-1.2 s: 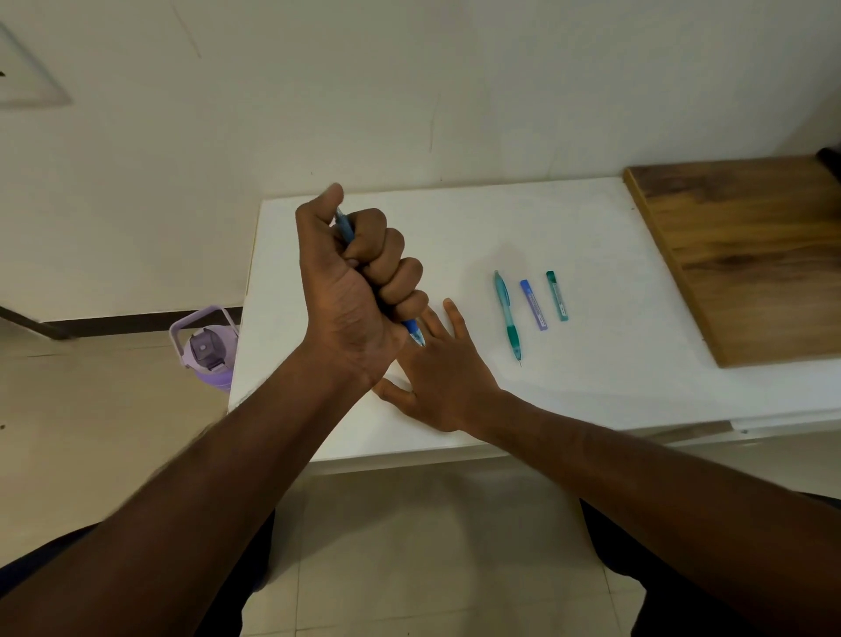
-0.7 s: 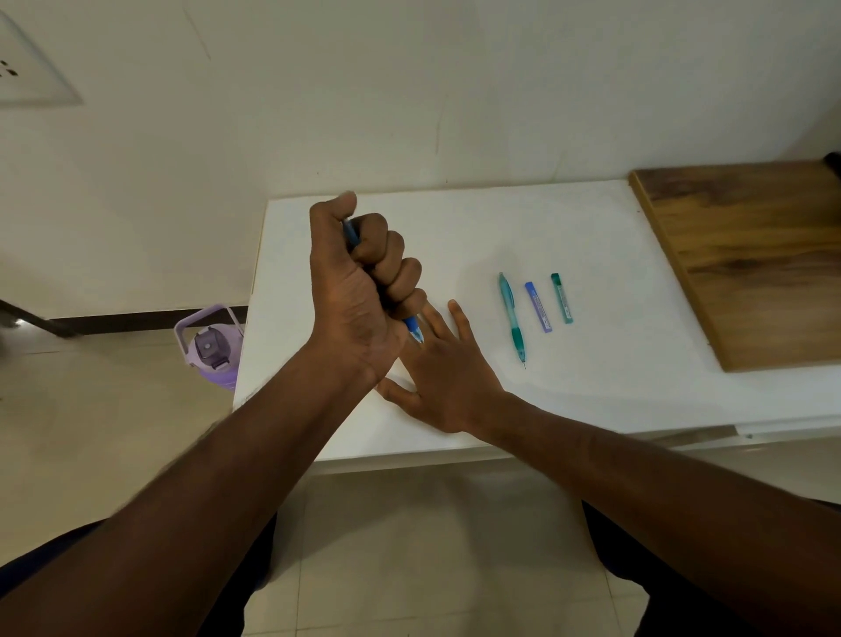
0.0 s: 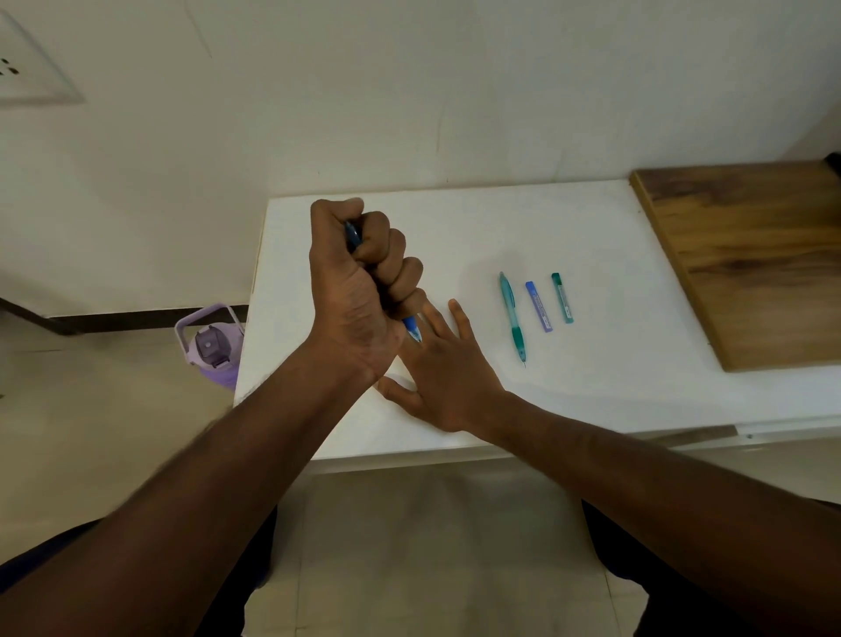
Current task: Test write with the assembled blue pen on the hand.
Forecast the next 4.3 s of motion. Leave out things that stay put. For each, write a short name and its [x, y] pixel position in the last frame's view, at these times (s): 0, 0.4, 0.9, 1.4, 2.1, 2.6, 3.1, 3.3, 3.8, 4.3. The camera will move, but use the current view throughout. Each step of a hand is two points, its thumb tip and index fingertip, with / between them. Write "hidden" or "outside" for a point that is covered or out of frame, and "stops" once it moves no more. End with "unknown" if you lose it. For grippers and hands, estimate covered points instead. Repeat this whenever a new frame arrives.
blue mechanical pencil: [382, 281] [373, 275] [369, 277] [370, 279] [369, 269] [336, 246] [329, 248] [331, 251] [432, 293] [484, 312]
left hand: [356, 205]/[364, 270] [340, 201]/[350, 266] [332, 201]/[342, 262] [333, 205]/[333, 263] [327, 194]/[351, 262] [284, 174]/[312, 221] [276, 187]/[303, 226] [279, 188]/[308, 227] [397, 216]/[432, 246] [439, 248]/[441, 263]
right hand: [372, 371]/[389, 324] [372, 371]/[384, 318] [372, 373]/[382, 314] [372, 374]/[381, 313] [373, 374]/[381, 314] [454, 295]/[406, 286] [441, 320]/[384, 316] [446, 319]/[387, 314] [439, 270]/[435, 282] [472, 309]/[486, 308]

